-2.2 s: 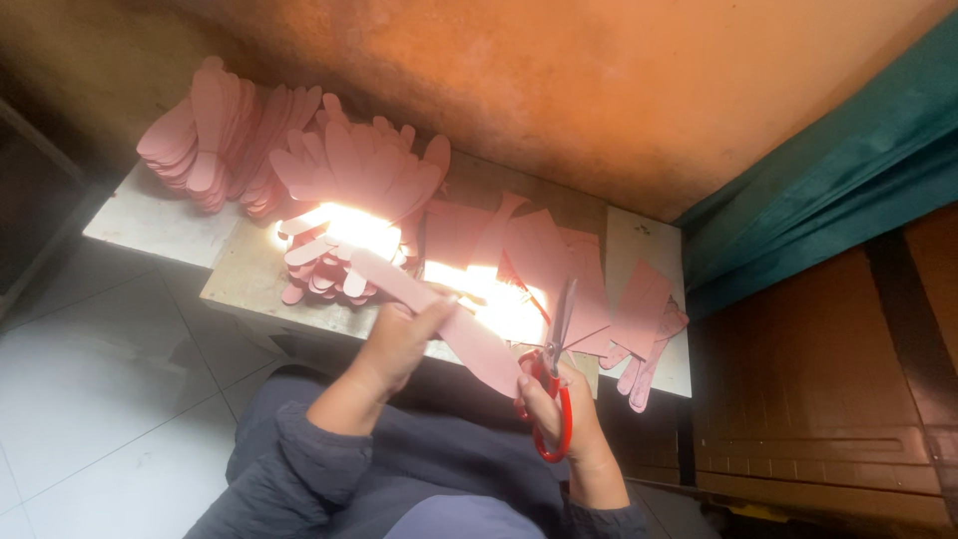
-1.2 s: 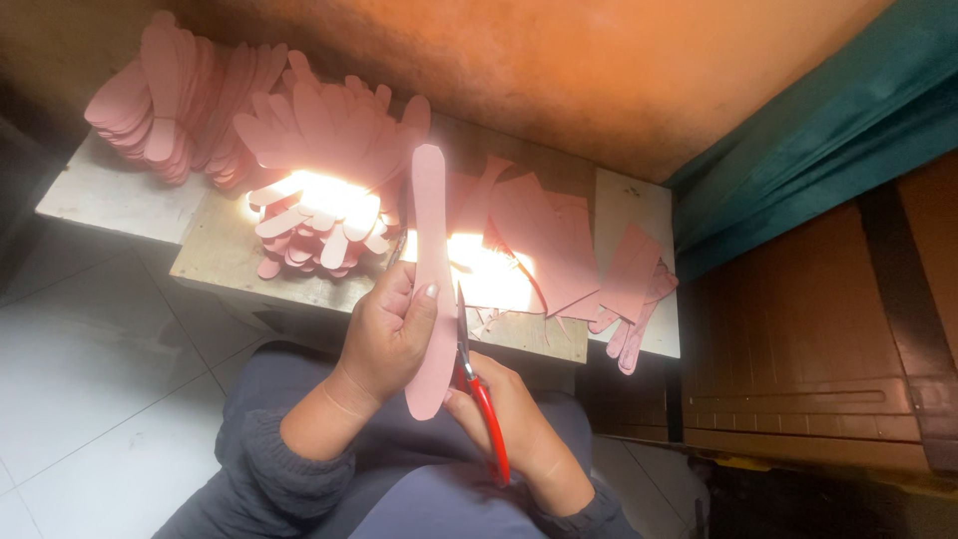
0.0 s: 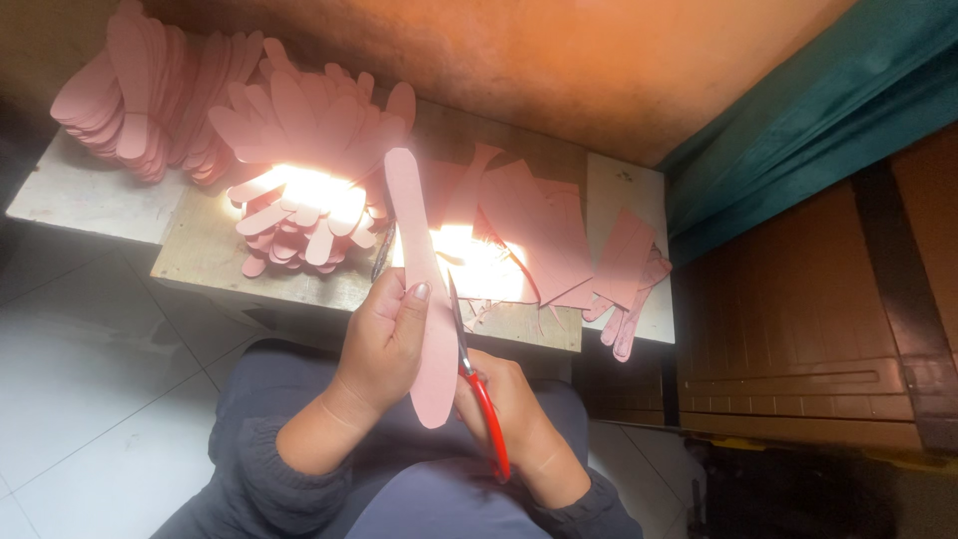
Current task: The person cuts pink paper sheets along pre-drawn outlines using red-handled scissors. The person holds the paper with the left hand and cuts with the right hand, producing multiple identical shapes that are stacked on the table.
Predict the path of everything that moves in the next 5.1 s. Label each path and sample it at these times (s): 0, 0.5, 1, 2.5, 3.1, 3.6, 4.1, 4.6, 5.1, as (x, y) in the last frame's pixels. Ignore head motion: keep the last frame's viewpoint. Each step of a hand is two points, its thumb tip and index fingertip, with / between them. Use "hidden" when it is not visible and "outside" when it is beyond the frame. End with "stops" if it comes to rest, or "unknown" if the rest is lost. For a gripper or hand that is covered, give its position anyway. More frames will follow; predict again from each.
red-handled scissors: (472, 377) (467, 372) (478, 369) (482, 377) (484, 369) (485, 368) (486, 364) (484, 350) (501, 322)
pink paper cutout with rounded ends: (425, 284) (423, 285) (448, 308) (452, 315) (458, 321) (460, 321) (461, 317) (462, 311) (452, 310)
left hand: (421, 288)/(435, 287) (418, 286)/(428, 289) (442, 304)/(453, 312) (450, 312)/(455, 319) (451, 312)/(466, 315) (452, 321)/(466, 318) (446, 336)/(468, 315) (445, 330)/(458, 312) (437, 331)/(453, 312)
right hand: (451, 377)/(441, 383) (452, 375)/(454, 388) (450, 377)/(447, 366) (448, 368)/(447, 359) (455, 356)/(452, 353) (455, 356)/(452, 349) (455, 352)/(450, 349) (455, 339)/(455, 337) (476, 322)/(466, 322)

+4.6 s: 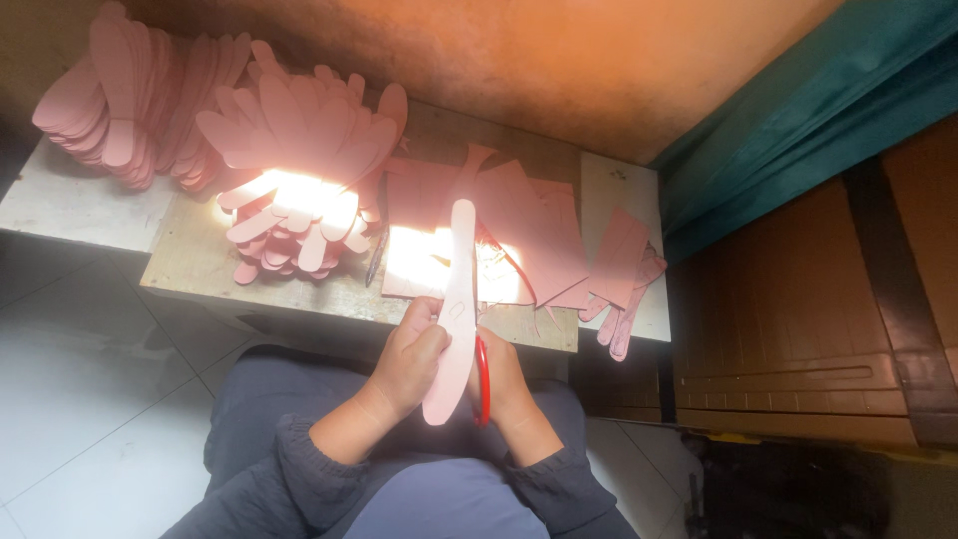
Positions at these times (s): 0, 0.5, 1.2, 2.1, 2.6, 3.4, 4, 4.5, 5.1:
red-handled scissors: (481, 352) (497, 324) (519, 288) (544, 290) (555, 297) (543, 300) (556, 222) (571, 266) (592, 281)
pink paper cutout with rounded ends: (458, 313) (448, 313) (443, 343) (392, 299) hidden hidden hidden hidden hidden
pink paper strip with flared end: (465, 183) (465, 183) (465, 183) (465, 183) (465, 183) (454, 157) (485, 150) (482, 147) (497, 160)
left hand: (441, 333)/(454, 314) (433, 334)/(449, 315) (420, 359)/(435, 348) (383, 322)/(389, 304) (388, 220)/(369, 191) (436, 195)/(428, 188) (461, 216)/(478, 200) (486, 253)/(498, 240) (496, 261)/(510, 249)
right hand: (451, 342)/(452, 340) (473, 324)/(463, 324) (487, 291)/(483, 297) (518, 297)/(521, 293) (524, 298)/(515, 297) (511, 299)/(510, 298) (499, 244)/(511, 248) (507, 272)/(521, 277) (526, 283)/(544, 285)

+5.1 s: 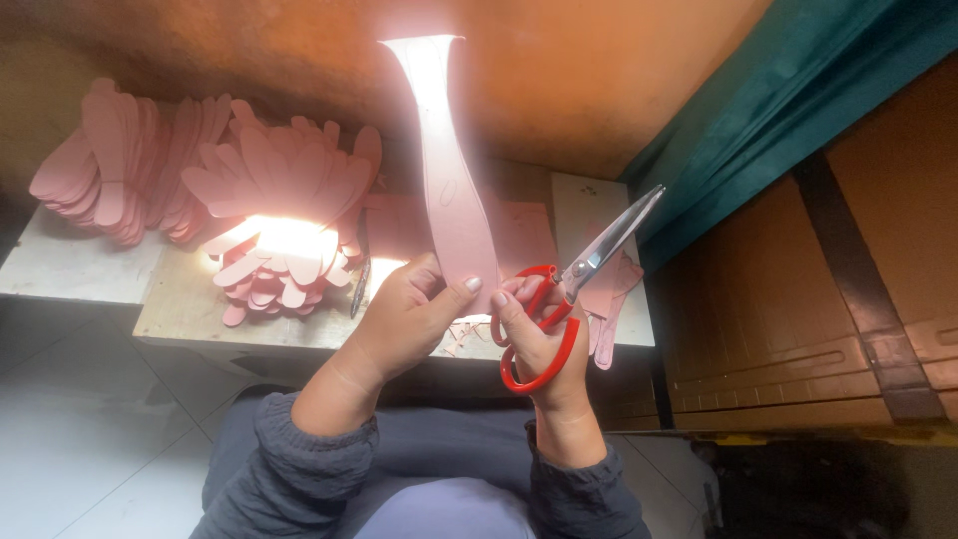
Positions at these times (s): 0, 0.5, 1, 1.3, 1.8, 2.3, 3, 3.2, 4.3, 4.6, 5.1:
red-handled scissors: (566, 292) (491, 318) (485, 321) (486, 321) (490, 321) (495, 326) (494, 334) (493, 332) (498, 335) (494, 334) (515, 319)
pink paper strip with flared end: (449, 187) (379, 168) (377, 187) (377, 190) (387, 199) (390, 199) (399, 199) (414, 196) (448, 216) (445, 218) (454, 225)
left hand: (472, 281)/(485, 269) (451, 250)/(457, 244) (451, 257)/(457, 250) (454, 257)/(460, 250) (462, 258)/(468, 254) (462, 262)/(465, 258) (454, 265)/(457, 259) (462, 274)/(470, 266) (477, 296)/(489, 281) (474, 295)/(483, 281) (471, 305)/(482, 295)
right hand: (503, 300)/(521, 300) (453, 340)/(456, 333) (456, 342)/(461, 333) (457, 343)/(462, 334) (464, 335)/(466, 335) (476, 340)/(475, 347) (484, 346)/(484, 353) (480, 350)/(484, 356) (481, 347)/(479, 349) (481, 345)/(477, 354) (499, 327)/(484, 326)

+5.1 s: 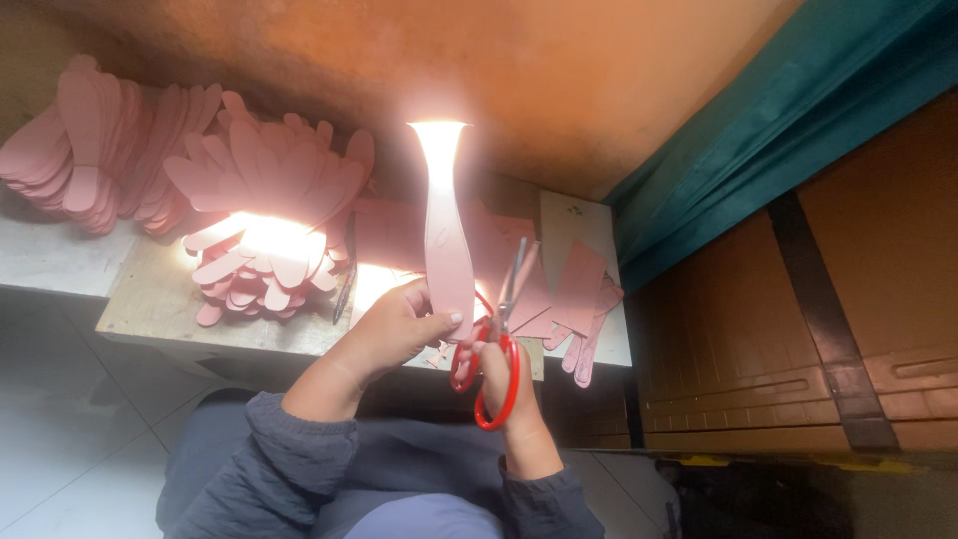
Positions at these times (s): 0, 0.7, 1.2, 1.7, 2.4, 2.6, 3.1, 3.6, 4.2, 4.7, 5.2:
red-handled scissors: (497, 332) (453, 363) (460, 363) (458, 368) (464, 363) (456, 310) (450, 303) (471, 351) (475, 347) stops
pink paper strip with flared end: (445, 235) (402, 305) (432, 381) (434, 398) (448, 389) (452, 389) (453, 386) (462, 403) (457, 409) (432, 415) (447, 414)
left hand: (455, 316)/(467, 307) (387, 241)/(405, 237) (430, 282)/(437, 267) (436, 295)/(441, 295) (433, 287)/(445, 297) (434, 285)/(440, 302) (429, 285)/(435, 304) (448, 299)/(459, 313) (459, 304)/(481, 302) (455, 305)/(475, 312) (453, 299)/(463, 307)
right hand: (481, 340)/(466, 338) (434, 381)/(438, 375) (431, 382)/(428, 361) (425, 396)/(421, 369) (431, 410)/(431, 383) (443, 379)/(431, 382) (440, 370)/(421, 371) (443, 370)/(445, 378) (453, 364)/(453, 364) (471, 367)/(470, 378) (470, 367)/(472, 370)

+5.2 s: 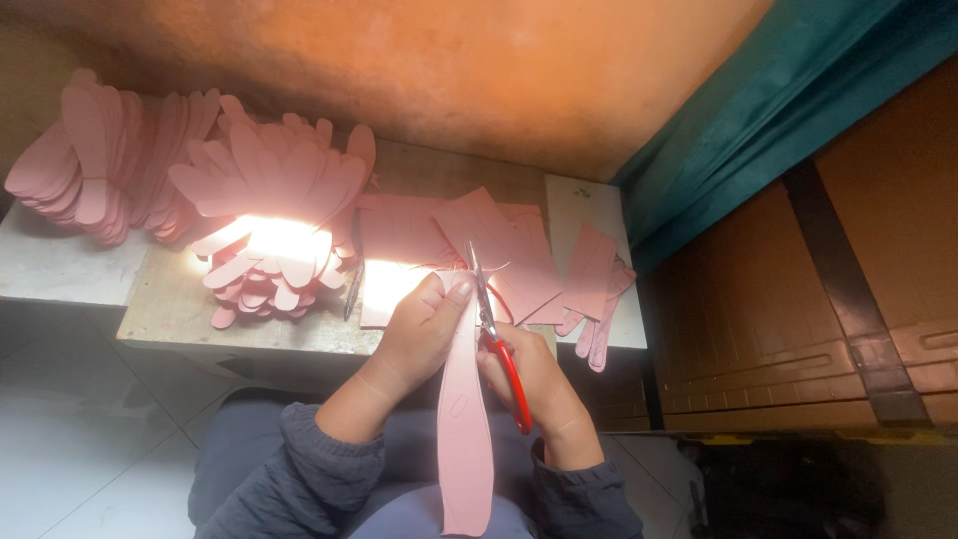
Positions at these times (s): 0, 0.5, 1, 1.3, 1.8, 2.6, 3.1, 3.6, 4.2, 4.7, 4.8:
red-handled scissors: (493, 338) (490, 344) (492, 349) (488, 354) (513, 326) (536, 317) (471, 342) (479, 335) (479, 345) stops
pink paper strip with flared end: (463, 404) (432, 410) (408, 413) (378, 416) (386, 418) (402, 233) (363, 213) (361, 226) (363, 210) (376, 203) (375, 204)
left hand: (461, 290)/(473, 297) (462, 291)/(479, 294) (457, 296)/(474, 309) (449, 310)/(469, 317) (461, 316)/(470, 333) (479, 311)/(491, 304) (449, 274)/(456, 269) (457, 275)/(465, 271) (448, 281)/(456, 275) (450, 289)/(457, 283) (451, 287)/(458, 283)
right hand: (483, 357)/(485, 360) (478, 361)/(478, 369) (485, 369)/(493, 380) (480, 377)/(488, 385) (489, 330)/(482, 343) (499, 323)/(494, 313) (445, 366)/(448, 351) (463, 349)/(461, 357) (466, 363)/(472, 367) (463, 363)/(466, 373) (465, 362)/(466, 374)

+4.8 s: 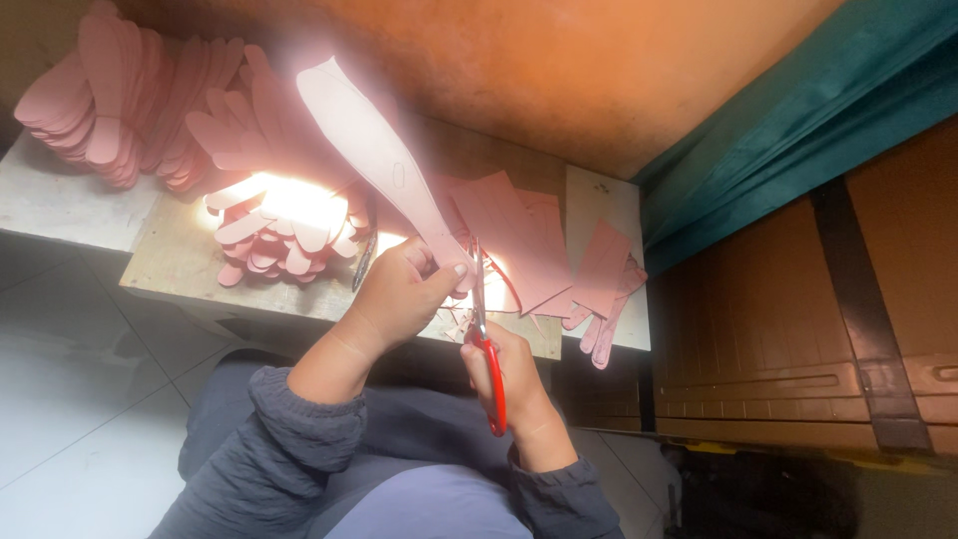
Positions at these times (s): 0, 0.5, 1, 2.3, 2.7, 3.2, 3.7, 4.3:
pink paper strip with flared end: (394, 175) (421, 172) (430, 176) (445, 177) (449, 199) (441, 197) (451, 209) (454, 216)
left hand: (462, 269)/(469, 265) (458, 277)/(463, 281) (464, 281)/(470, 284) (457, 263)/(468, 280) (458, 254)/(469, 268) (451, 249)/(453, 266) (458, 255)/(473, 258) (459, 258)/(472, 274)
right hand: (467, 346)/(467, 357) (464, 358)/(468, 358) (465, 354)/(465, 360) (467, 353)/(467, 369) (458, 363)/(457, 366) (459, 355)/(458, 370) stops

